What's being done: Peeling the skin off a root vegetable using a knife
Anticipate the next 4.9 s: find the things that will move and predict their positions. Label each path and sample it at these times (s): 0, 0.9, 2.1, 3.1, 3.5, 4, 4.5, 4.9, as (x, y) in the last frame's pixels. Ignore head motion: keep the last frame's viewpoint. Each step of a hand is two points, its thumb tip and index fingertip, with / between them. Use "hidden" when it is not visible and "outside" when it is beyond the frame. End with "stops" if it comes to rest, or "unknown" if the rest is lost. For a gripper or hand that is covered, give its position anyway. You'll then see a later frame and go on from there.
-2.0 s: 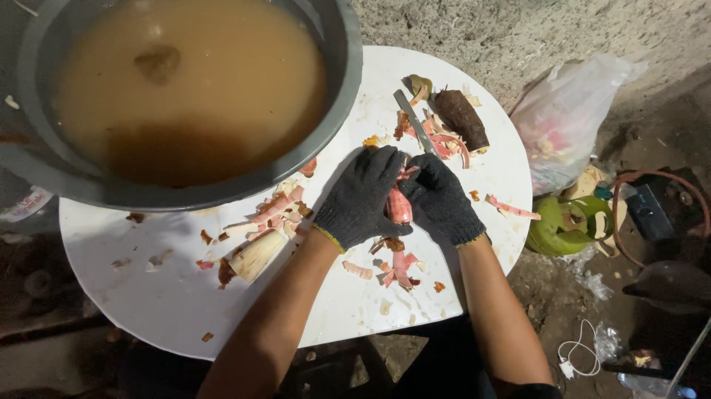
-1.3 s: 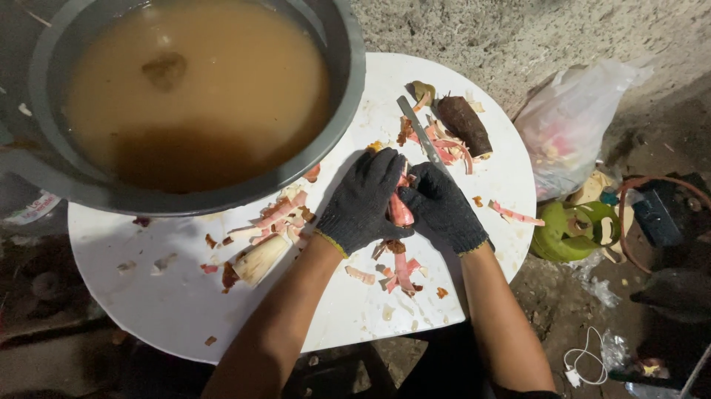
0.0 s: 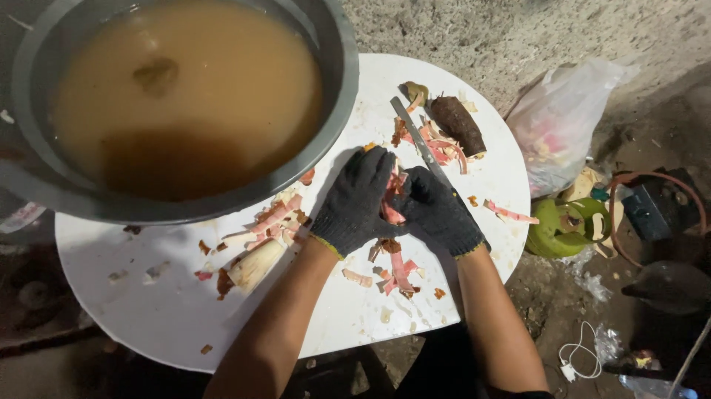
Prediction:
pink partly peeled cassava root: (391, 198) (390, 198) (389, 194) (382, 188) stops
left hand: (405, 226)/(392, 157) (402, 203)/(395, 156) (402, 223)/(397, 155) (391, 216)/(381, 146) (394, 215)/(385, 150) (395, 217)/(389, 151) (395, 213)/(380, 148) (394, 216)/(379, 147)
right hand: (396, 195)/(408, 188) (391, 200)/(400, 194) (397, 207)/(405, 190) (393, 219)/(396, 201) (396, 215)/(400, 201) (396, 211)/(403, 200) (389, 214)/(399, 207) (388, 211)/(399, 204)

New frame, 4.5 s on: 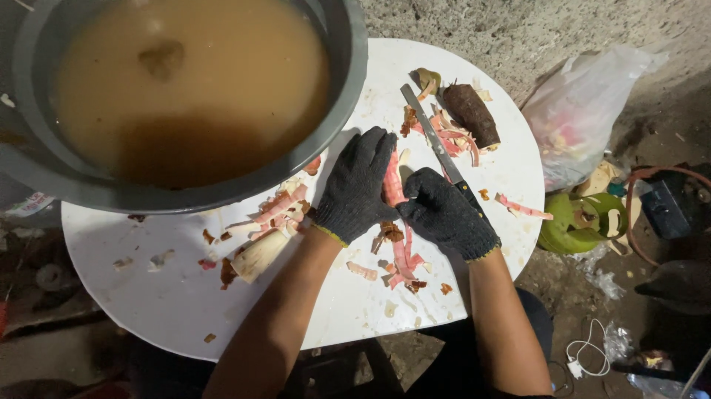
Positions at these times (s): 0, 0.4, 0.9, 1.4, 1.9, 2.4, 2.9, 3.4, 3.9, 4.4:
pink partly peeled cassava root: (392, 180) (392, 181) (389, 177) (398, 182) (409, 195) (401, 197) (404, 192) (410, 203) (409, 206) (412, 210)
left hand: (406, 206)/(393, 138) (405, 208)/(392, 137) (402, 209)/(384, 133) (411, 207)/(399, 143) (414, 182)/(434, 167) (406, 177)/(418, 158) (407, 173)/(413, 148) (415, 182)/(428, 164) (403, 222)/(430, 172) (416, 234)/(432, 178)
right hand: (401, 206)/(411, 200) (399, 203)/(411, 196) (407, 197)/(410, 196) (447, 172)/(465, 138) (411, 175)/(424, 172) (391, 195)/(409, 183) (397, 195)/(411, 188) (412, 190)/(426, 172) (424, 177)/(430, 170) (428, 178)/(430, 177)

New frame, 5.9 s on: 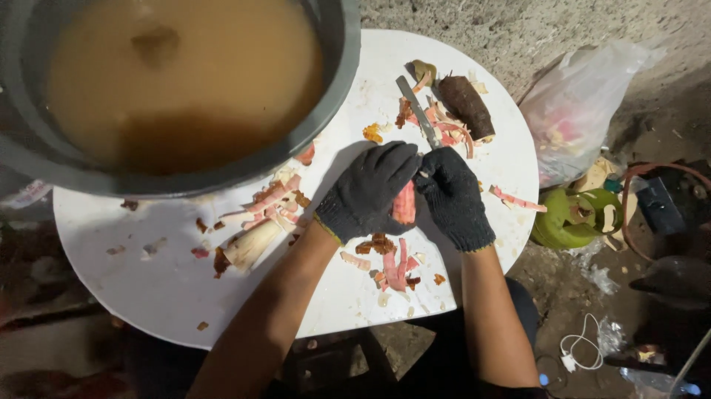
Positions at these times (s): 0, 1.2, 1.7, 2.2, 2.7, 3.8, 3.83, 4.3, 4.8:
pink partly peeled cassava root: (404, 197) (400, 197) (398, 190) (399, 191) (398, 191) (395, 186) stops
left hand: (413, 214)/(422, 161) (410, 211)/(421, 157) (404, 207)/(415, 149) (410, 201)/(413, 149) (407, 206)/(414, 152) (406, 198)/(408, 142) (408, 198)/(408, 143) (409, 197)/(403, 142) (403, 198)/(408, 144)
right hand: (412, 173)/(425, 169) (396, 181)/(411, 169) (397, 187)/(411, 166) (400, 185)/(409, 189) (398, 197)/(408, 185) (408, 198)/(415, 186) (409, 198)/(415, 186) (403, 198)/(409, 183) (395, 199)/(405, 182)

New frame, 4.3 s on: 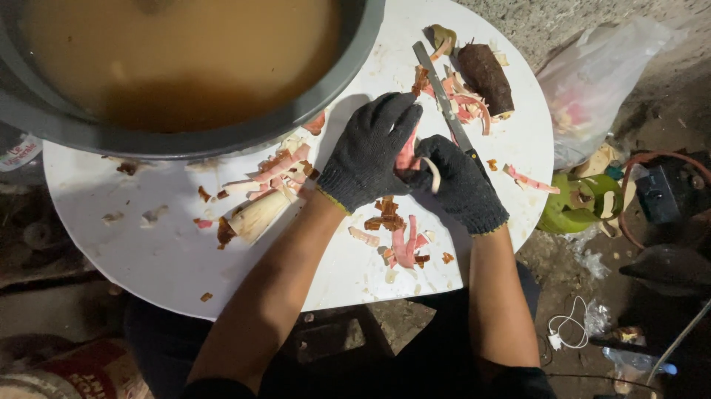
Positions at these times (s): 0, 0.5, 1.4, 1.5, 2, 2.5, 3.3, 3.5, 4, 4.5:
left hand: (420, 171)/(420, 112) (414, 173)/(425, 114) (416, 162)/(417, 104) (403, 178)/(412, 105) (405, 175)/(415, 107) (415, 183)/(416, 110) (416, 183)/(414, 112) (407, 182)/(412, 111) (408, 193)/(413, 122) (396, 161)/(403, 141)
right hand: (415, 172)/(422, 157) (407, 173)/(417, 156) (406, 175)/(417, 159) (408, 177)/(416, 164) (410, 177)/(421, 166) (399, 185)/(416, 165) (407, 180)/(413, 172) (418, 183)/(421, 178) (461, 137)/(494, 122) (416, 168)/(425, 145)

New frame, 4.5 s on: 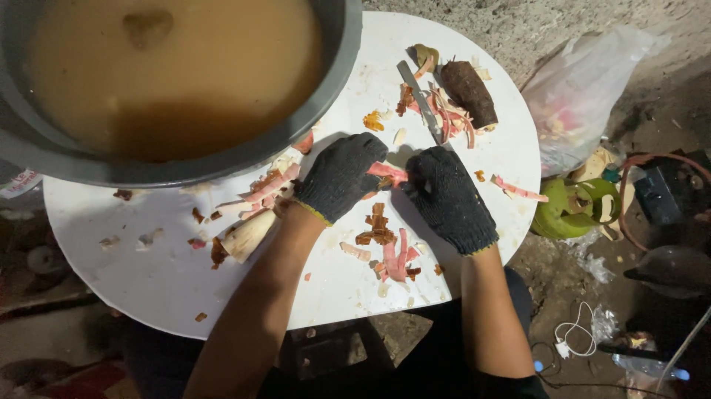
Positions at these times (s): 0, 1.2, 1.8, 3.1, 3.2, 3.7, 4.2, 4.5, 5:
pink partly peeled cassava root: (386, 173) (392, 168) (398, 181) (398, 199) (401, 194) (408, 195) stops
left hand: (383, 177)/(389, 158) (390, 160)/(388, 121) (405, 167)/(412, 139) (404, 169)/(410, 150) (418, 206)/(410, 141) (398, 228)/(417, 158) (402, 231)/(419, 162) stops
right hand: (403, 183)/(411, 161) (409, 185)/(417, 172) (406, 168)/(414, 165) (413, 175)/(416, 171) (420, 176)/(418, 165) (418, 181)/(420, 172) (420, 182)/(423, 175) (421, 184)/(415, 166) (422, 188)/(419, 174)

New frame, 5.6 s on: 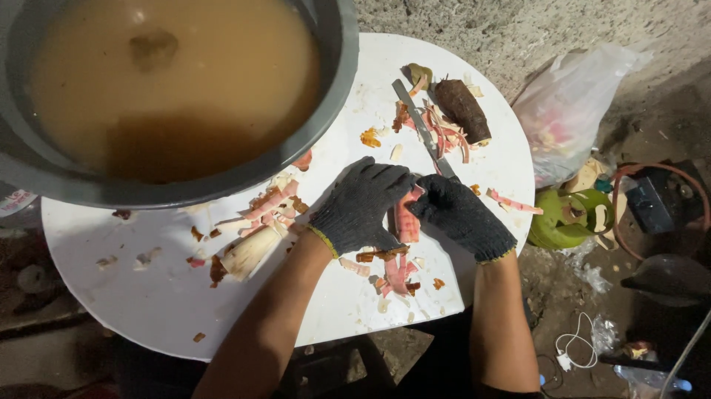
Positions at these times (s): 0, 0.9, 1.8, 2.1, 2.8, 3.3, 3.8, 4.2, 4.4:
pink partly peeled cassava root: (407, 213) (405, 214) (403, 209) (402, 208) (398, 198) (396, 191) (394, 189) stops
left hand: (402, 243)/(415, 181) (402, 240)/(415, 181) (399, 237)/(411, 173) (400, 237)/(410, 172) (394, 232)/(406, 166) (387, 229)/(400, 159) (390, 223)/(402, 160) (394, 216)/(403, 156) (394, 212)/(400, 152)
right hand: (416, 198)/(411, 183) (408, 210)/(413, 199) (404, 212)/(409, 197) (408, 210)/(416, 200) (406, 216)/(413, 200) (398, 223)/(408, 206) (399, 213)/(408, 197) (402, 209)/(410, 199) (396, 208)/(408, 195)

